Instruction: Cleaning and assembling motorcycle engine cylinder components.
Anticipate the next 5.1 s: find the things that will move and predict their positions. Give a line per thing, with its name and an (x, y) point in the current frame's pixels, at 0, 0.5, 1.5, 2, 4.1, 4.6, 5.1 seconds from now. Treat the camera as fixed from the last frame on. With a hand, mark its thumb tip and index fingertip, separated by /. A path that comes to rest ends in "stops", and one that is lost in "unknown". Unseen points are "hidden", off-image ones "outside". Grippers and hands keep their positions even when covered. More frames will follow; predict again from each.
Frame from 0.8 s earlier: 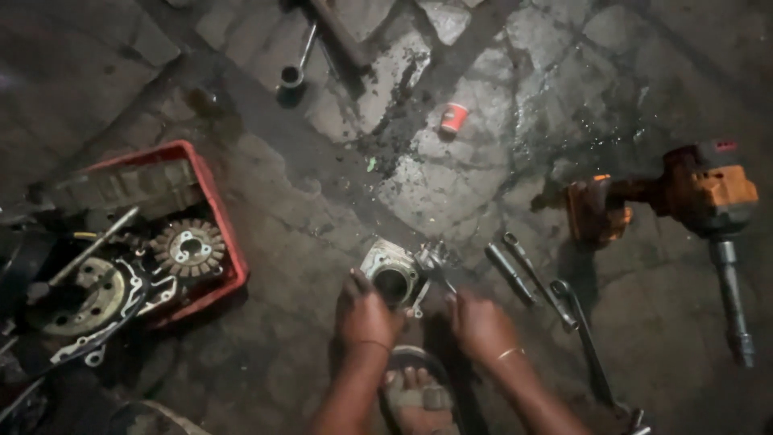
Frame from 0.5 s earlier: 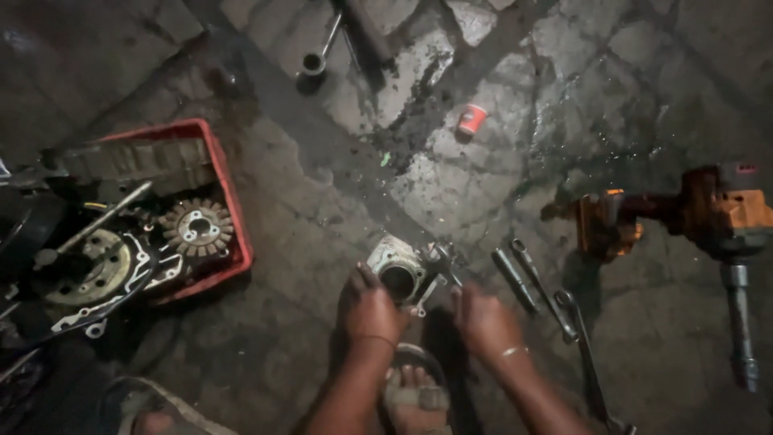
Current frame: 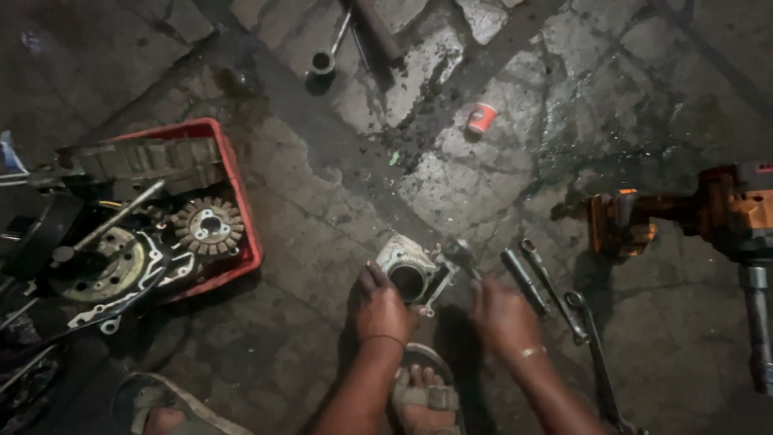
silver open-end wrench: (475, 275) (466, 283) (466, 291) (472, 287) (517, 329) stops
aluminium engine cylinder block: (409, 274) (412, 273) (413, 273) (415, 269) (428, 262) (406, 257) (406, 257)
right hand: (474, 284)/(482, 292) (468, 295)/(477, 299) (471, 304)/(476, 307) (470, 300)/(476, 308) (456, 272)/(468, 253) (507, 264)/(510, 257) (571, 316)/(554, 285)

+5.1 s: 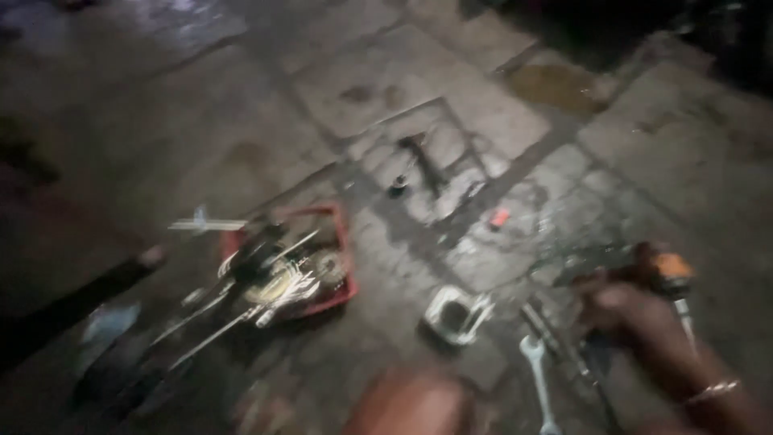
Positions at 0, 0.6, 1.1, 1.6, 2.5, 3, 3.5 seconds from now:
aluminium engine cylinder block: (455, 315) (455, 315) (455, 315) (469, 315) (449, 322) (450, 331) (451, 340)
left hand: (473, 414)/(462, 405) (474, 346)/(445, 328) (404, 383)/(403, 373) (496, 333)/(453, 296) (477, 351)/(469, 356) unknown
right hand: (595, 306)/(585, 300) outside outside/(702, 433) outside/(646, 368) outside/(645, 381) unknown

